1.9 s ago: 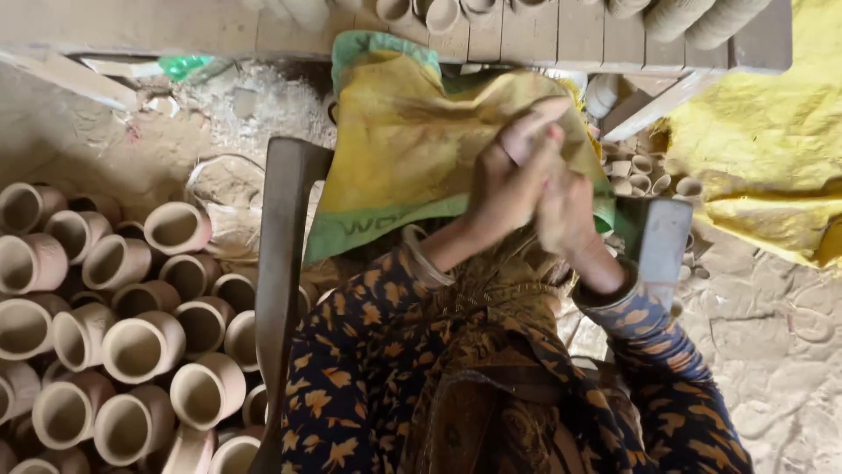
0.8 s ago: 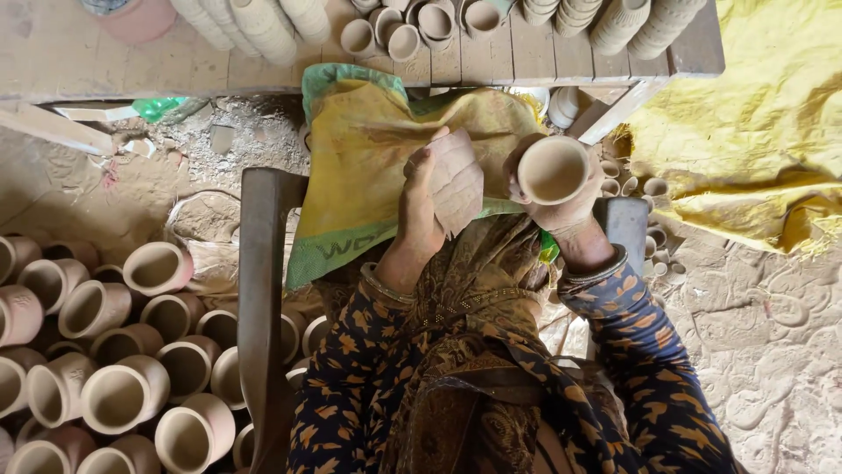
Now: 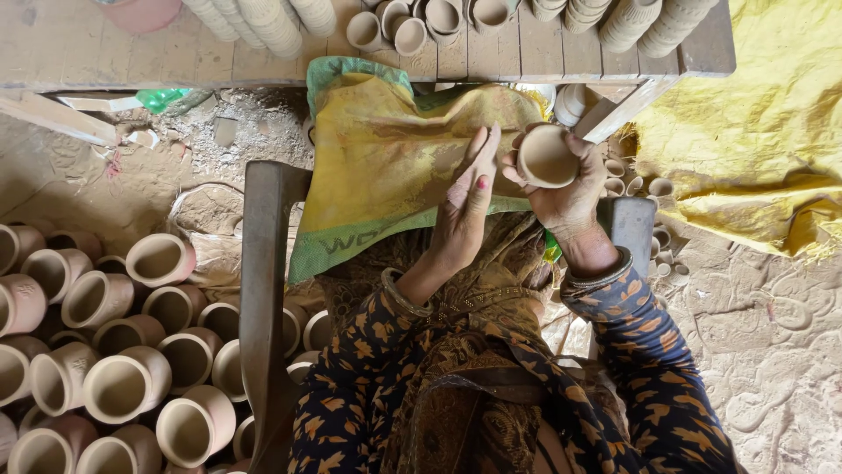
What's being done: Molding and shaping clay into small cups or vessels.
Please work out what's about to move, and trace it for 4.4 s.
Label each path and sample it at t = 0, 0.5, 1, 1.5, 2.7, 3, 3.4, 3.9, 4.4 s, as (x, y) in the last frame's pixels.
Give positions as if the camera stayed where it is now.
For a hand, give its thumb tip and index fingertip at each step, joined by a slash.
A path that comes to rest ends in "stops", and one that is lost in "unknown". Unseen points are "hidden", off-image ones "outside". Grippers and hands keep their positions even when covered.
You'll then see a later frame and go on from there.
brown sandpaper piece: (476, 169) (497, 190) (517, 195) (441, 159) (458, 163) (455, 165) (448, 171) (475, 164) (508, 196)
small ribbed clay cup: (549, 157) (529, 165) (539, 162) (511, 178) (507, 193) (522, 162) (542, 171) (541, 175) hidden
left hand: (482, 177)/(490, 130) (514, 189)/(502, 139) (522, 175)/(492, 124) (419, 133)/(416, 100) (444, 139)/(452, 102) (430, 140)/(448, 105) (420, 148)/(433, 106) (460, 175)/(477, 114) (535, 229)/(541, 173)
right hand: (576, 136)/(534, 128) (553, 151)/(525, 144) (549, 161)/(547, 149) (522, 166)/(498, 154) (522, 164)/(494, 153) (548, 147)/(511, 124) (582, 134)/(532, 137) (567, 139)/(524, 146) (510, 192)/(495, 167)

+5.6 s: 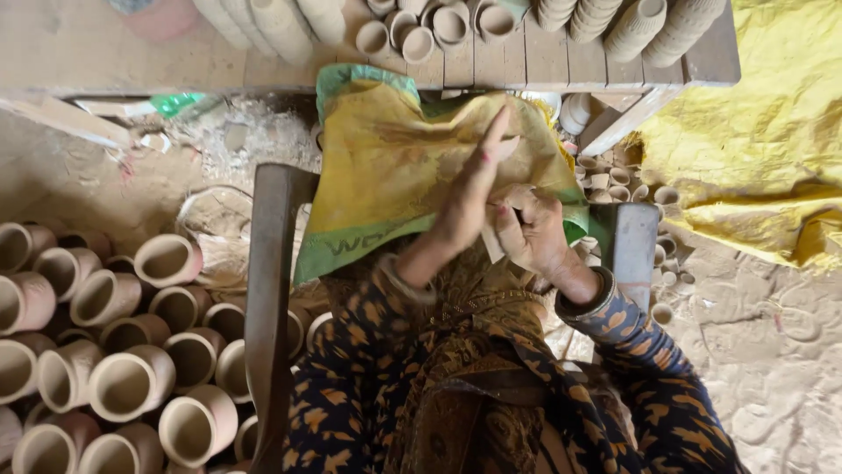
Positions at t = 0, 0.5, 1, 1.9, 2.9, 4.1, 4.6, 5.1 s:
brown sandpaper piece: (497, 178) (487, 185) (537, 193) (486, 157) (485, 181) (460, 164) (525, 183) (500, 162)
small ribbed clay cup: (510, 211) (543, 183) (537, 179) (538, 172) (501, 185) (559, 188) (546, 195) (536, 201)
left hand: (486, 160)/(502, 118) (505, 205)/(508, 164) (532, 213)/(536, 218) (525, 191)/(536, 180) (455, 142)/(465, 142) (458, 178)/(469, 128) (561, 221)/(566, 169) (519, 175)/(523, 130)
right hand: (503, 204)/(500, 212) (570, 147)/(532, 154) (560, 162)/(529, 155) (554, 146)/(524, 159) (511, 175)/(511, 158) (581, 136)/(533, 167) (528, 185)/(548, 163) (531, 193)/(528, 178)

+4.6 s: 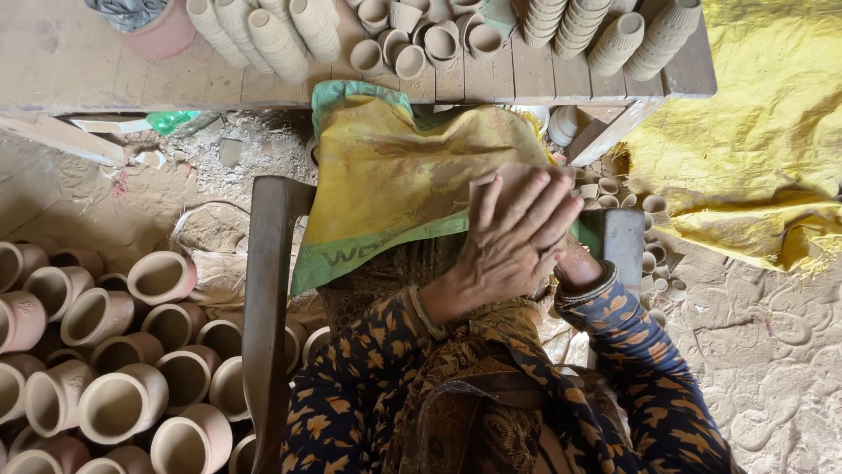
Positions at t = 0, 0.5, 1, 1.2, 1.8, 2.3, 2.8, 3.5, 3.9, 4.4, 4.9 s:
brown sandpaper piece: (516, 191) (491, 172) (450, 171) (448, 166) (447, 171) (448, 190) (452, 175) (479, 178) (478, 197) (479, 180) (467, 202)
small ribbed clay cup: (537, 203) (528, 209) (551, 193) (529, 158) (519, 152) (491, 155) (480, 181) (505, 193) (498, 201) (496, 211) (495, 220)
left hand: (551, 227)/(554, 176) (510, 183)/(512, 141) (458, 184)/(454, 137) (452, 183)/(450, 141) (451, 185)/(449, 145) (414, 166)/(445, 149) (413, 158)/(457, 128) (439, 172)/(450, 133) (479, 191)/(474, 149) (483, 195)/(480, 156) (469, 201)/(465, 158)
right hand: (520, 194)/(537, 172) (522, 201)/(519, 187) (570, 155)/(533, 174) (573, 132)/(520, 131) (547, 146)/(513, 142) (521, 163)/(500, 151) (486, 205)/(482, 185) (484, 211)/(474, 205) (482, 220)/(472, 211) (489, 221)/(487, 217) (484, 240)/(478, 227)

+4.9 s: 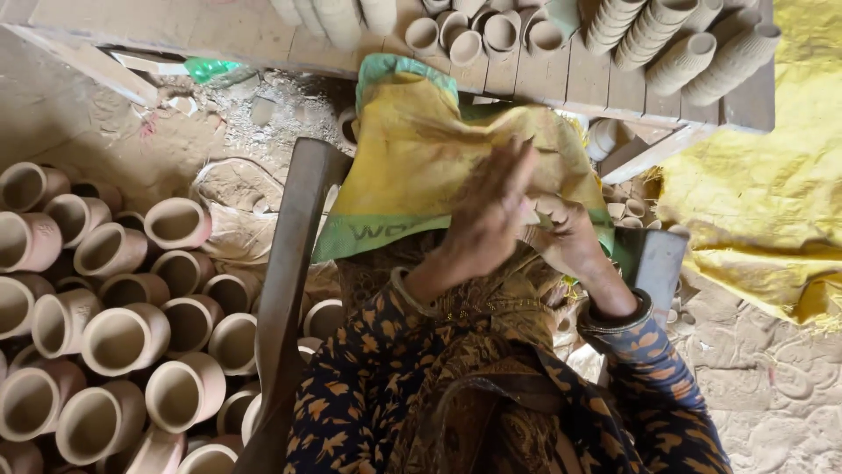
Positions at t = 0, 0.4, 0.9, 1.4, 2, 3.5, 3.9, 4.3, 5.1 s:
brown sandpaper piece: (516, 184) (494, 210) (520, 189) (501, 163) (493, 171) (483, 200) (506, 181) (495, 179) (520, 210)
small ribbed clay cup: (533, 211) (514, 195) (539, 198) (510, 192) (531, 173) (510, 185) (526, 191) (588, 200) (565, 207)
left hand: (519, 183)/(524, 139) (495, 166)/(519, 143) (524, 208)/(526, 161) (499, 178)/(504, 136) (474, 185)/(495, 134) (462, 162)/(486, 131) (487, 190)/(505, 147) (465, 187)/(503, 147) (512, 244)/(527, 188)
right hand: (518, 229)/(514, 214) (524, 220)/(520, 203) (530, 203)/(526, 188) (508, 221)/(507, 200) (530, 203)/(533, 189) (543, 188)/(530, 161) (554, 189)/(541, 174) (612, 170)/(560, 180) (596, 174)/(557, 178)

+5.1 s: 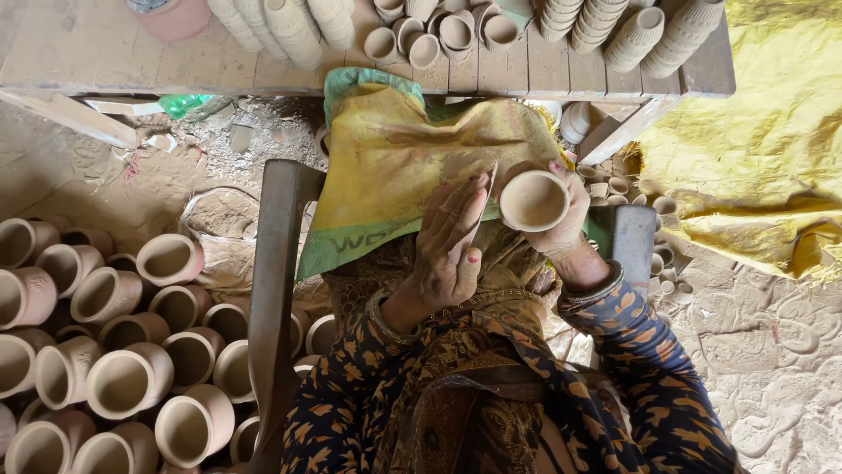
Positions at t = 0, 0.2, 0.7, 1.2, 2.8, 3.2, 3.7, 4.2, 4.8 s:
brown sandpaper piece: (476, 211) (482, 230) (490, 203) (500, 206) (510, 201) (459, 171) (439, 173) (505, 216) (436, 168)
small ribbed clay cup: (534, 200) (532, 202) (520, 203) hidden hidden (520, 226) (534, 228) (540, 192) (547, 148)
left hand: (474, 243)/(479, 188) (488, 256)/(496, 202) (495, 230)/(490, 186) (536, 239)/(536, 195) (541, 225)/(550, 188) (461, 169)/(474, 127) (426, 198)/(438, 142) (537, 252)/(546, 204) (412, 134)/(443, 123)
right hand: (557, 164)/(521, 173) (552, 167)/(517, 174) (548, 173)/(515, 173) (523, 189)/(506, 189) (558, 204)/(543, 172) (504, 232)/(499, 198) (541, 178)/(503, 207) (499, 215)/(492, 198) (578, 139)/(540, 137)

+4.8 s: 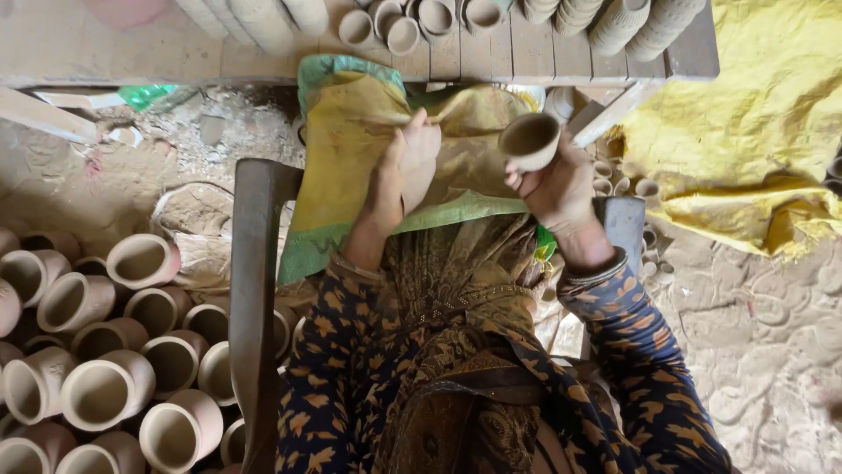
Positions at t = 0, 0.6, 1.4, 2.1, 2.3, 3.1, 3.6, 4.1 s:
brown sandpaper piece: (418, 165) (384, 106) (403, 105) stops
small ribbed clay cup: (530, 142) (547, 55) (548, 16) outside stops
left hand: (390, 131)/(422, 117) (351, 72)/(382, 63) (371, 75)/(402, 72) (372, 77)/(404, 75) (374, 80)/(405, 79) (373, 78)/(406, 76) stops
right hand: (561, 129)/(523, 129) (547, 101)/(569, 77) (536, 54)/(560, 21) (519, 33)/(527, 5) (477, 50)/(478, 19) outside outside outside

